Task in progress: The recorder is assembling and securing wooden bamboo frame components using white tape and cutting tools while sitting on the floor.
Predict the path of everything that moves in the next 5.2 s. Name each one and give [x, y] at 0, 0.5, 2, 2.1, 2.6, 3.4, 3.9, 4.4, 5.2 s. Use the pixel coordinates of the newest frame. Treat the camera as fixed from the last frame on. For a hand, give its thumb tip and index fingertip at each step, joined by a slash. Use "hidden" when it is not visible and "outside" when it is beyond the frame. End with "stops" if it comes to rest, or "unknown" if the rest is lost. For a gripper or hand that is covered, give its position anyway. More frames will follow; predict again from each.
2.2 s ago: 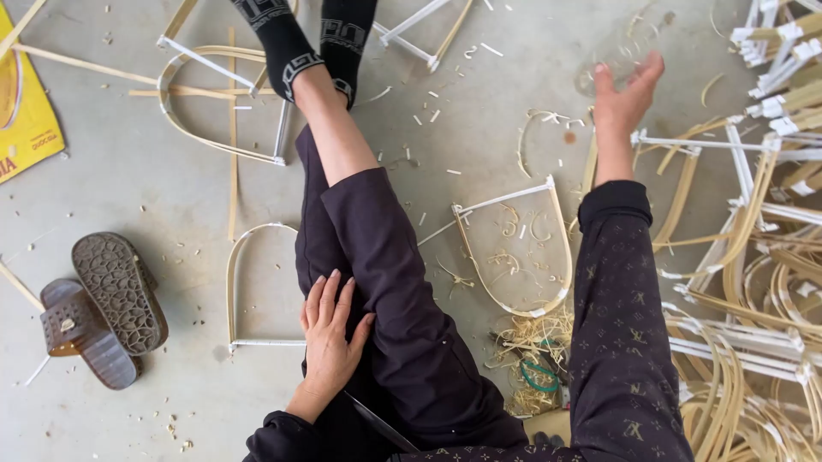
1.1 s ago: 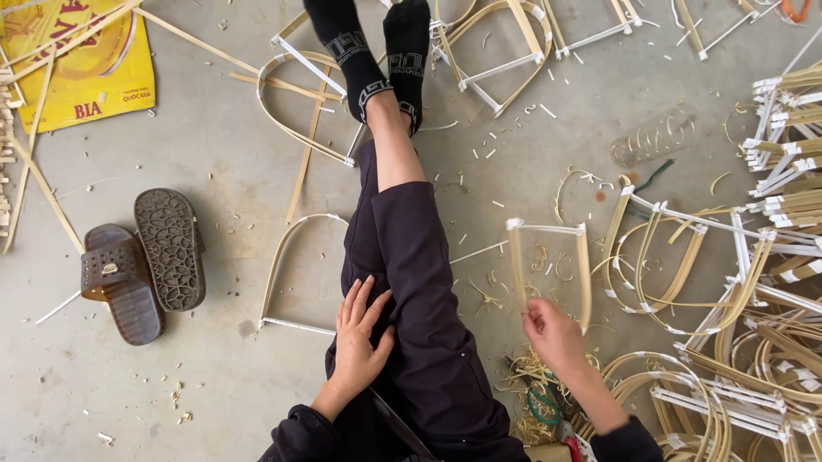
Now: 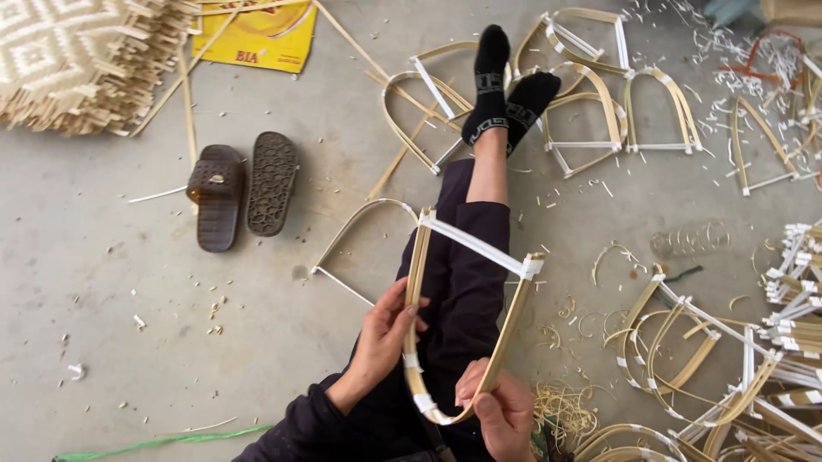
U-shaped bamboo frame with white taped crossbar: [465, 314] [410, 331] [455, 344] [460, 345] [416, 394] [420, 413] [411, 406] [389, 425] [409, 427]
red-handled pruning shears: outside outside outside outside outside outside [633, 452] [492, 374] [501, 383]
left hand: [412, 311]/[409, 279] [379, 321]/[381, 291] [430, 372]/[456, 352] [431, 371]/[457, 351] [405, 325]/[427, 321] [400, 360]/[414, 347] [409, 350]/[426, 338] [409, 363]/[427, 351] [426, 372]/[445, 363]
right hand: [487, 399]/[468, 398] [425, 422]/[420, 396] [493, 318]/[493, 293] [494, 320]/[494, 295] [468, 383]/[468, 364] outside [659, 460]/[641, 445] [473, 403]/[506, 355] [497, 404]/[495, 365]

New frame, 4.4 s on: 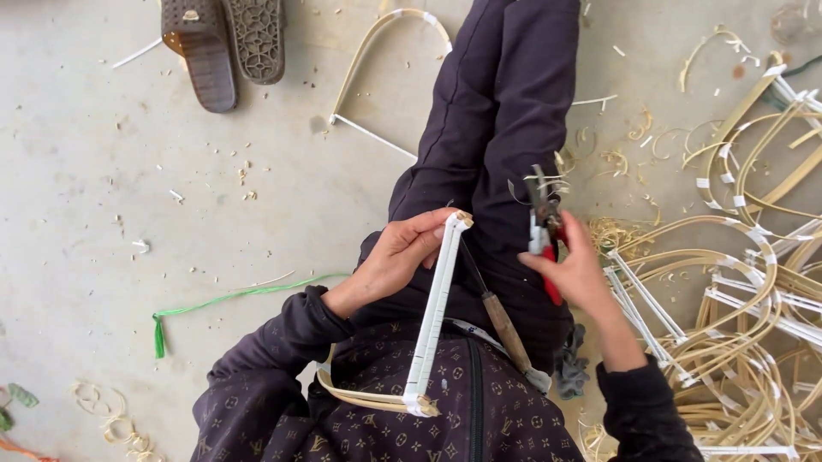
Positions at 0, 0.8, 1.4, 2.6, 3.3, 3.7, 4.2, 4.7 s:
U-shaped bamboo frame with white taped crossbar: [411, 327] [425, 339] [412, 347] [335, 118] [367, 114] [353, 126] [385, 86] [447, 83]
red-handled pruning shears: [546, 231] [559, 249] [504, 263] [512, 154] stops
green-handled scissors: [591, 266] [591, 266] [591, 266] [591, 266] [610, 247] [619, 238] [673, 243] [502, 298]
left hand: [444, 231]/[466, 215] [464, 240]/[487, 228] [461, 260]/[484, 245] [294, 153]/[291, 132] [351, 149]/[330, 92] [343, 157]/[318, 96] [399, 168]/[364, 92] [430, 209]/[435, 181]
right hand: [522, 259]/[564, 206] [552, 268]/[551, 224] [509, 269]/[498, 218] [580, 290]/[583, 281] [604, 249]/[612, 238] [604, 238]/[617, 222] [678, 242]/[647, 231] [484, 331]/[491, 252]

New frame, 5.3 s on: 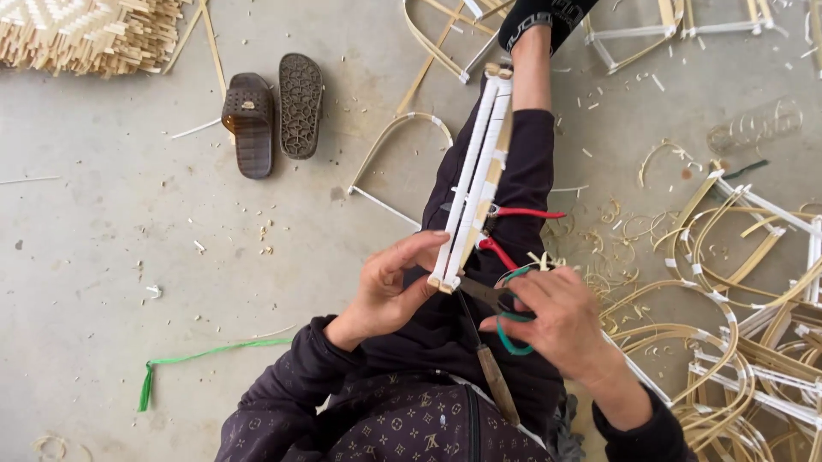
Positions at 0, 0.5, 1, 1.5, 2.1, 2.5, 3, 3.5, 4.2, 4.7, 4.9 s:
U-shaped bamboo frame with white taped crossbar: [475, 182] [411, 140] [486, 192] [477, 176] [485, 181] [475, 176] [430, 155] [466, 173] [504, 204] [499, 213] [442, 151]
green-handled scissors: [506, 305] [575, 272] [526, 276] [509, 329] [499, 344] [506, 316] [594, 245] [506, 275] [485, 266] [500, 275] [524, 248]
left hand: [442, 277]/[444, 233] [391, 239]/[388, 201] [436, 284]/[469, 264] [428, 272]/[432, 234] [433, 276]/[438, 245] [418, 267]/[439, 243] [385, 258]/[371, 195] [379, 297]/[381, 268] [402, 315]/[410, 288] [400, 316]/[410, 293] [372, 278]/[346, 214]
right hand: [484, 330]/[505, 288] [534, 294]/[557, 263] [475, 292]/[496, 279] [491, 355]/[499, 302] [488, 374]/[471, 333] [485, 345]/[498, 292] [563, 256]/[551, 236] [488, 296]/[515, 267] [494, 280]/[499, 245] [489, 285]/[506, 256] [501, 262]/[527, 243]

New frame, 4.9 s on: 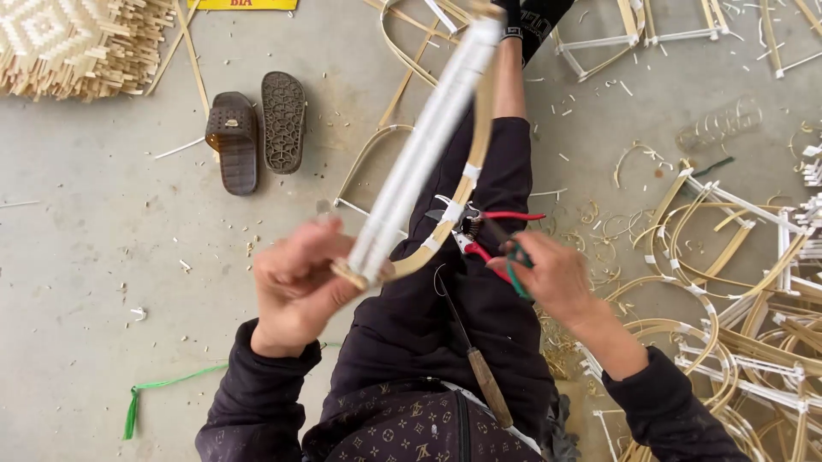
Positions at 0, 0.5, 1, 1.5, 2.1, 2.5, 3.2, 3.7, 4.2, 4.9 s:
U-shaped bamboo frame with white taped crossbar: [430, 160] [399, 159] [358, 189] [436, 230] [430, 320] [385, 299] [425, 276] [474, 325] [490, 373] [462, 411]
green-handled scissors: [511, 254] [534, 219] [480, 278] [487, 249] [477, 246] stops
wooden-handled knife: [477, 359] [477, 359] [477, 359] [477, 359] [477, 359] [477, 359] [474, 360] [464, 369] [435, 355] [450, 353]
left hand: [365, 287]/[338, 222] [353, 232]/[303, 131] [325, 215]/[270, 129] [347, 240]/[316, 187] [343, 276]/[376, 277] [365, 300]/[374, 282] [394, 306]/[412, 285] [421, 320]/[445, 310] [411, 334]/[434, 330] [390, 356]/[414, 356]
right hand: [490, 269]/[514, 250] [517, 230]/[544, 192] [476, 295]/[485, 259] [486, 253]/[484, 223] [465, 278]/[464, 296] [448, 325]/[451, 276] [466, 331]/[451, 310] [447, 348]/[437, 328] [433, 373]/[430, 343] [451, 375]/[440, 366]

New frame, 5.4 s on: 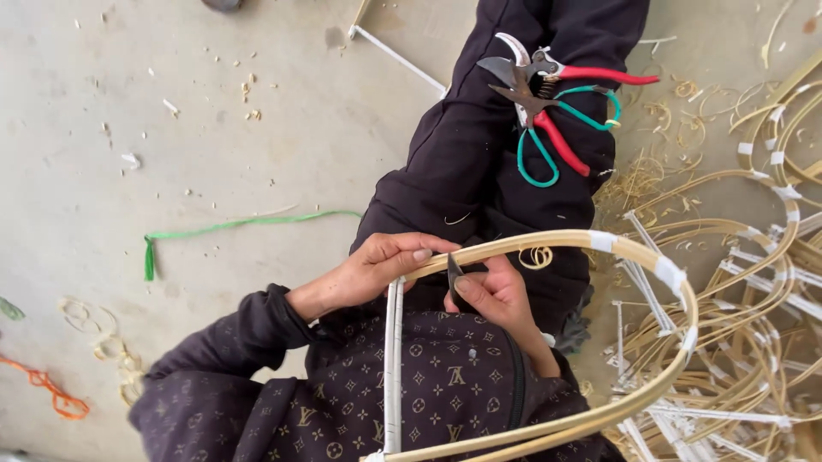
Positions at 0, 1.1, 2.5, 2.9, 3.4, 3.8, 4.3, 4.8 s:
U-shaped bamboo frame with white taped crossbar: [533, 346] [532, 344] [446, 285] [419, 310] [419, 324] [408, 335] [426, 330] [430, 326]
wooden-handled knife: [462, 285] [455, 283] [494, 255] [487, 268] [478, 272] [494, 271] [488, 274] [493, 268]
left hand: [427, 250]/[458, 246] [434, 263]/[457, 266] [407, 264]/[426, 260] [429, 259]/[453, 245] [420, 265]/[442, 252] [410, 278]/[434, 263] [419, 271]/[440, 256] [421, 268]/[442, 254]
right hand: [462, 282]/[456, 251] [472, 281]/[468, 249] [481, 257]/[469, 248] [460, 270]/[455, 233] [451, 278]/[451, 232] [461, 271]/[451, 241] [451, 274]/[449, 232] [457, 271]/[447, 240]

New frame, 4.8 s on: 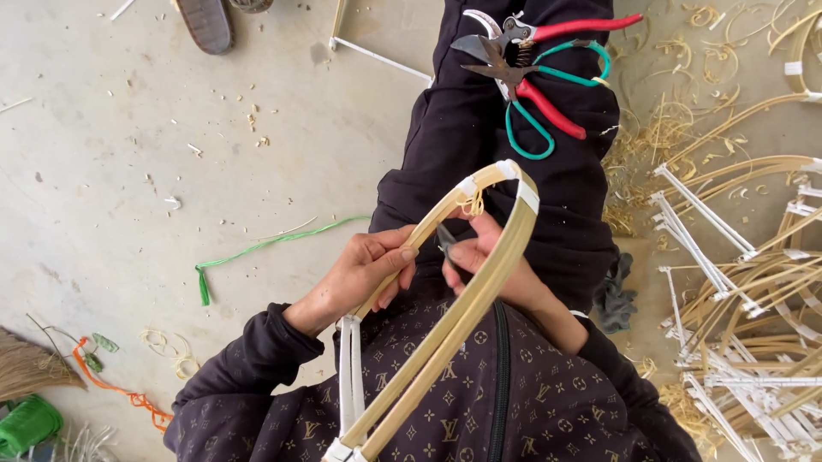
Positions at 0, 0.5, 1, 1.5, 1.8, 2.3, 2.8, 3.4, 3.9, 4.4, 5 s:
U-shaped bamboo frame with white taped crossbar: [430, 308] [413, 310] [415, 287] [438, 245] [420, 199] [409, 132] [571, 2] outside [391, 40] outside outside
wooden-handled knife: [450, 246] [449, 248] hidden hidden hidden [610, 254] [593, 223] [548, 246] [532, 253] [597, 226] [475, 231]
left hand: [412, 252]/[435, 233] [410, 257]/[435, 240] [409, 253]/[436, 235] [450, 215]/[470, 194] [449, 211]/[473, 188] [446, 189]/[468, 151] [418, 167]/[487, 191] [415, 164]/[420, 148] [426, 200]/[436, 177] [416, 208]/[434, 194] outside
right hand: [453, 249]/[442, 218] [456, 249]/[447, 205] [473, 229]/[463, 230] [464, 247]/[497, 185] [467, 230]/[463, 184] [600, 129]/[665, 43] [583, 96]/[531, 86] [555, 167]/[518, 97] [506, 179]/[481, 109] [592, 127]/[596, 51] [443, 209]/[450, 147]

